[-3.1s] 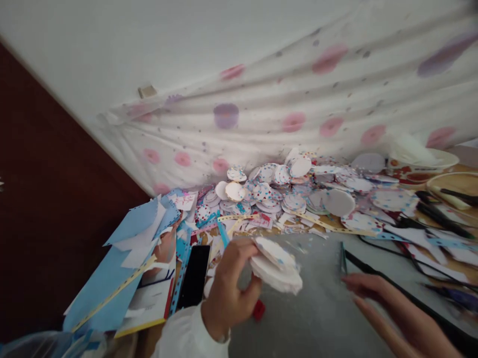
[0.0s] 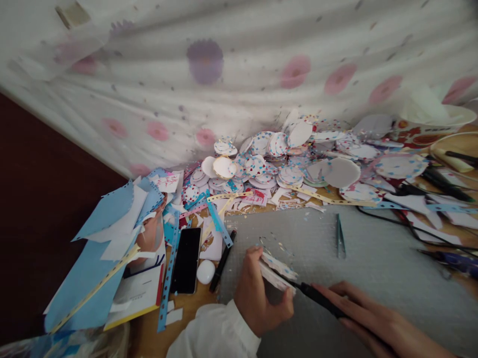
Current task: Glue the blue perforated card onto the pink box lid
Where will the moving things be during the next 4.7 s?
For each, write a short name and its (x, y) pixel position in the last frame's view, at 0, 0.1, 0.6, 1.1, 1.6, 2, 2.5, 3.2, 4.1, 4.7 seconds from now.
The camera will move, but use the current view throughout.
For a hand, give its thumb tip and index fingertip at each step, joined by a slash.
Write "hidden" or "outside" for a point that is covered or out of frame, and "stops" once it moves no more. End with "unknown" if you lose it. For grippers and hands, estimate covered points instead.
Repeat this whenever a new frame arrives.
white round paper stack: (275, 276) (275, 276) (277, 278) (277, 279) (275, 275) (275, 274) (268, 276) (287, 287) (284, 294) (269, 275)
white paper disc: (280, 266) (280, 265) (281, 266) (282, 268) (279, 266) (280, 265) (272, 264) (294, 273) (299, 289) (313, 274)
long black knife: (336, 310) (336, 310) (333, 309) (332, 308) (331, 308) (333, 312) (359, 307) (406, 299) stops
left hand: (281, 292)/(266, 252) (282, 292)/(266, 252) (286, 295)/(269, 252) (285, 296)/(270, 251) (279, 289)/(267, 247) (279, 290)/(268, 247) (269, 287)/(258, 247) (298, 294)/(274, 251) (292, 319)/(285, 264) (263, 276)/(264, 247)

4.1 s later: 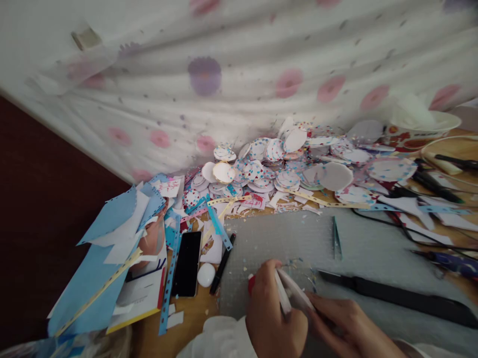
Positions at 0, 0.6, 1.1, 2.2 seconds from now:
white round paper stack: (282, 294) (267, 276) (280, 270) (276, 294)
white paper disc: (296, 289) (309, 274) hidden (279, 261)
left hand: (290, 319)/(283, 265) (262, 277)/(262, 249) (301, 289)/(277, 244) (261, 284)/(274, 270)
right hand: (302, 311)/(299, 327) (320, 282)/(314, 296) unknown

